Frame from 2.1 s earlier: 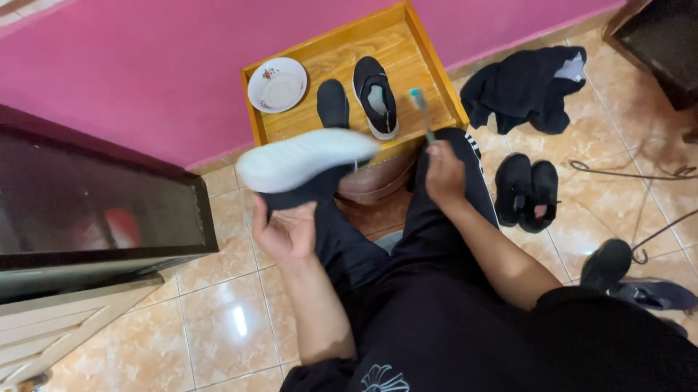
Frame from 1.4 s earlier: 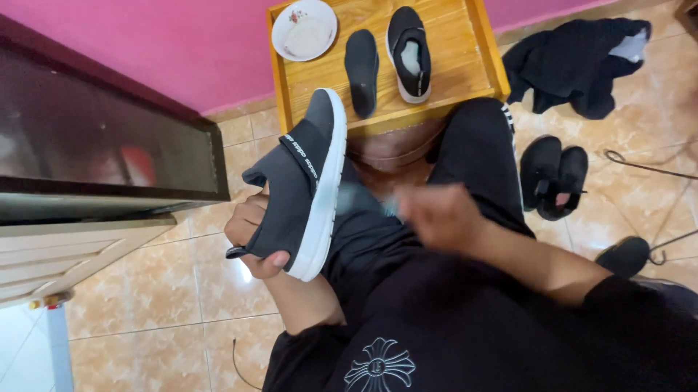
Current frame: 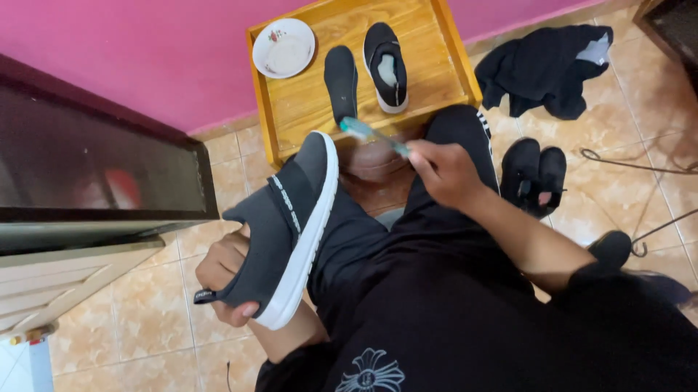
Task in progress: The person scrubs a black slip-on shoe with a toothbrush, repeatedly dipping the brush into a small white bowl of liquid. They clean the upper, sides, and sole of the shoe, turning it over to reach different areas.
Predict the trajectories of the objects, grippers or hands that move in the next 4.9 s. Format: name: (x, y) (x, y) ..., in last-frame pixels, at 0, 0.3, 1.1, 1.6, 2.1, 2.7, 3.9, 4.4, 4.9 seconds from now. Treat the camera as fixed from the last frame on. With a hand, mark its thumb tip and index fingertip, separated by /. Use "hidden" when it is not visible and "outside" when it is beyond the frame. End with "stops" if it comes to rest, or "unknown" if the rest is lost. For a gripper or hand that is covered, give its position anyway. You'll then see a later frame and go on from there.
black slip-on shoe with white sole: (278, 233) (291, 238) (363, 174) (307, 149) (299, 151) (290, 155) (281, 158) stops
teal toothbrush: (380, 138) (386, 117) (401, 136) (398, 135) (393, 146) (366, 175) (374, 164) (375, 159) (371, 164)
left hand: (254, 304)/(241, 293) (251, 301)/(242, 286) (380, 190)/(364, 153) (332, 170)/(340, 161) (324, 171)/(333, 166) (317, 174)/(326, 168) (310, 173)/(321, 166) (308, 175)/(318, 166) (313, 177)/(323, 168)
right hand: (410, 166)/(420, 172) (408, 143)/(424, 159) (376, 184)/(399, 165) (418, 163)/(434, 174) (412, 169)/(424, 180) (388, 188)/(403, 194) (394, 181)/(411, 192) (394, 173)/(412, 188) (394, 181)/(410, 192)

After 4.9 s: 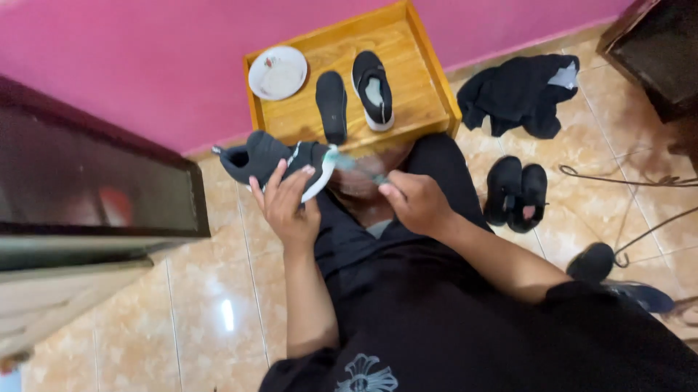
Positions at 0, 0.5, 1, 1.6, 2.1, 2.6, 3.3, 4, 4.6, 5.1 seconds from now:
black slip-on shoe with white sole: (276, 164) (290, 176) (286, 179) (299, 177) (316, 162) (321, 177) (335, 181) (319, 171) (314, 161) (332, 167)
teal toothbrush: (361, 170) (354, 169) (353, 179) (369, 140) (368, 105) (309, 79) (302, 75) (305, 75) (316, 70) (336, 127)
left hand: (307, 180)/(315, 172) (317, 187)/(308, 182) (319, 189)/(309, 184) (322, 188)/(306, 181) (289, 160)/(280, 155) (278, 174)/(296, 166) (297, 181)/(310, 167) (288, 172)/(292, 157) (295, 167)/(293, 153) (312, 163)/(307, 147)
right hand: (383, 185)/(399, 196) (378, 185)/(397, 198) (379, 194)/(395, 202) (389, 167)/(394, 162) (384, 124)/(385, 139) (321, 85)/(321, 80) (319, 79)/(319, 83) (320, 80)/(317, 80) (334, 82)/(325, 71) (366, 128)/(350, 126)

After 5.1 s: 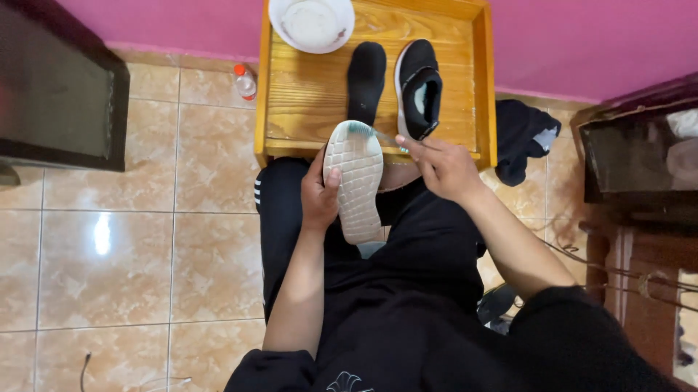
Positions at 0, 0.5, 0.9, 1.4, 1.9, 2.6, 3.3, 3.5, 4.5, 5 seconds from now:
black slip-on shoe with white sole: (356, 181) (376, 192) (388, 205) (390, 201) (386, 197) (396, 202) (382, 187) stops
teal toothbrush: (381, 138) (392, 173) (404, 184) (425, 177) (419, 181) (413, 180) (401, 191) (402, 202) (396, 183) (406, 193)
left hand: (335, 169)/(330, 142) (363, 183)/(356, 151) (375, 194)/(365, 157) (377, 197)/(361, 159) (370, 196)/(349, 161) (380, 199)/(362, 162) (370, 192)/(344, 162) stops
right hand: (417, 156)/(399, 146) (432, 188)/(408, 178) (442, 206)/(423, 194) (446, 205)/(433, 202) (435, 208)/(431, 224) (433, 216)/(419, 198) (430, 217)/(418, 232) (425, 228)/(406, 215) (417, 214)/(420, 233) (428, 224)/(430, 243)

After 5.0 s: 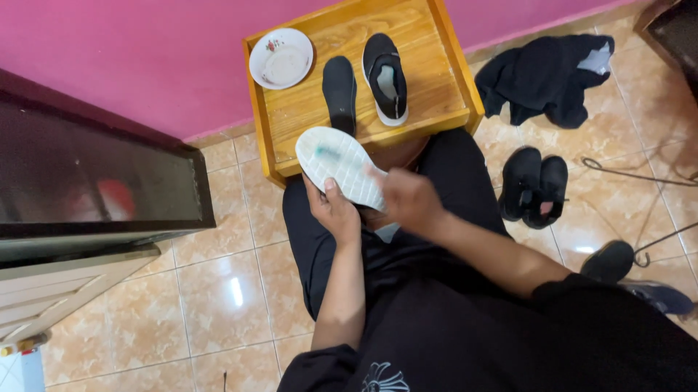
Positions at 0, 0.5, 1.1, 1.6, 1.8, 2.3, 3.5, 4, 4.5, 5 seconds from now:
black slip-on shoe with white sole: (340, 169) (352, 192) (347, 213) (350, 219) (347, 219) (350, 220) (353, 212) (359, 216) stops
teal toothbrush: (350, 163) (358, 147) (358, 151) (362, 184) (363, 186) (380, 166) (371, 178) (371, 174) (364, 155) (359, 186)
left hand: (328, 177)/(301, 161) (328, 176)/(317, 155) (332, 189)/(326, 165) (332, 190)/(330, 166) (329, 191)/(328, 167) (328, 189)/(332, 168) (332, 187)/(329, 165) (344, 188)/(340, 166) stops
right hand: (380, 183)/(391, 200) (402, 157)/(381, 154) (387, 161)/(397, 166) (400, 186)/(382, 189) (406, 184)/(380, 188) (421, 169)/(404, 167) (411, 186)/(403, 188) (409, 182)/(392, 179) (394, 173)/(406, 179) (401, 192)/(386, 192)

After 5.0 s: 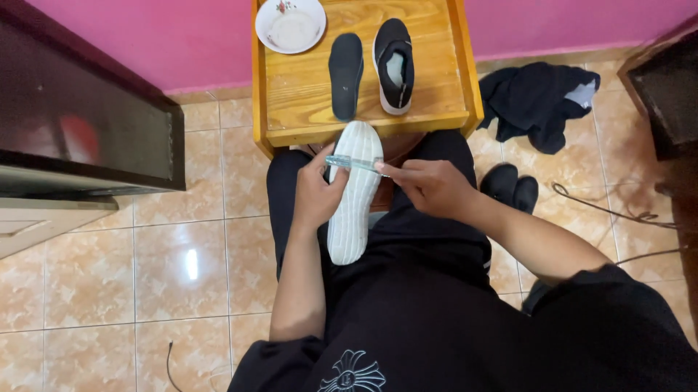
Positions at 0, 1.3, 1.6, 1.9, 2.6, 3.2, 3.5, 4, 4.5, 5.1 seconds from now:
black slip-on shoe with white sole: (352, 194) (349, 192) (348, 191) (345, 192) (337, 180) (329, 176) (326, 178) (319, 176) (316, 169) (314, 173)
teal toothbrush: (358, 164) (359, 159) (375, 129) (366, 154) (481, 95) (402, 166) (364, 172) (400, 172) (356, 179) (358, 171)
left hand: (347, 164)/(344, 138) (339, 159)/(336, 136) (338, 157)/(335, 135) (332, 157)/(332, 136) (323, 174)/(319, 141) (302, 158)/(293, 131) (296, 159)/(287, 132) (284, 159)/(281, 135) (282, 159)/(277, 140) (282, 159)/(276, 144)
right hand: (398, 178)/(383, 176) (391, 174)/(402, 185) (407, 148)/(399, 153) (388, 166)/(399, 179) (485, 122)/(485, 104) (417, 196)/(416, 172) (391, 199)/(377, 176) (416, 192)/(413, 170) (387, 199)/(373, 177) (382, 188)/(367, 169)

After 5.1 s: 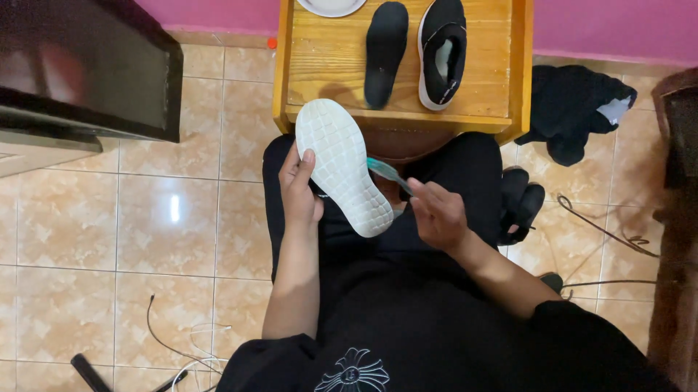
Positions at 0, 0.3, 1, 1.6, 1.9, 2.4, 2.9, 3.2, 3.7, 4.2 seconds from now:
black slip-on shoe with white sole: (340, 168) (346, 166) (345, 168) (346, 167) (344, 166) (342, 162) (327, 165) (338, 166) (355, 162) (353, 169)
teal toothbrush: (393, 176) (384, 162) (366, 25) outside outside outside (363, 27) (355, 112) (390, 112) (379, 162)
left hand: (308, 148)/(301, 127) (317, 143)/(313, 129) (323, 141)/(325, 129) (322, 139)/(332, 128) (318, 137)/(330, 127) (317, 138)/(323, 125) (300, 140)/(297, 127) (310, 144)/(306, 125) (373, 174)/(327, 137) (372, 188)/(327, 141)
right hand: (415, 198)/(405, 177) (413, 185)/(399, 166) (395, 55)/(377, 28) (367, 11)/outside (368, 4)/outside (371, 5)/outside (370, 56)/(362, 51) (357, 146)/(353, 131) (379, 144)/(370, 136) (416, 186)/(397, 175)

